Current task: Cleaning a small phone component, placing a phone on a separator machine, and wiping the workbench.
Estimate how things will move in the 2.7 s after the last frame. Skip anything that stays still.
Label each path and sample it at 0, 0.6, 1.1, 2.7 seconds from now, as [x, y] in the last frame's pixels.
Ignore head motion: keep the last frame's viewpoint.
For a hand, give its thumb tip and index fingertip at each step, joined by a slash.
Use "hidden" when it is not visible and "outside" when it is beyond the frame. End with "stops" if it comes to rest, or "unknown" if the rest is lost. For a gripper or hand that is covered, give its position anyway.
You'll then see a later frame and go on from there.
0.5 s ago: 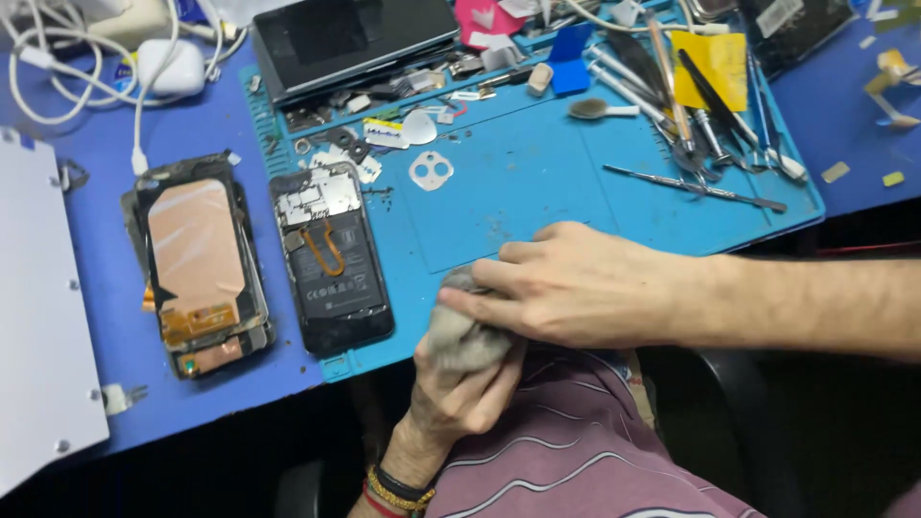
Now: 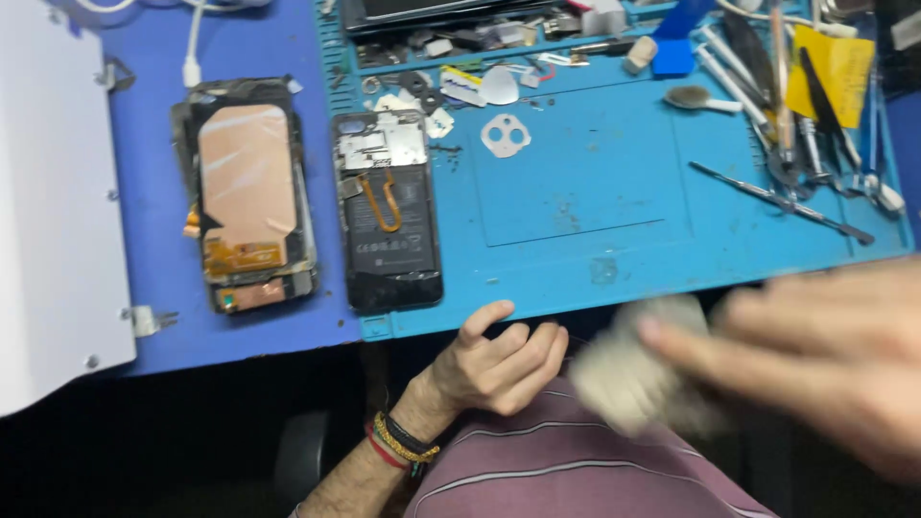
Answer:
gray cleaning cloth: [526, 304] [542, 295] [486, 259] [640, 258]
left hand: [556, 348]/[561, 339] [545, 337]/[548, 336] [538, 340]/[540, 345] [553, 343]/[573, 314]

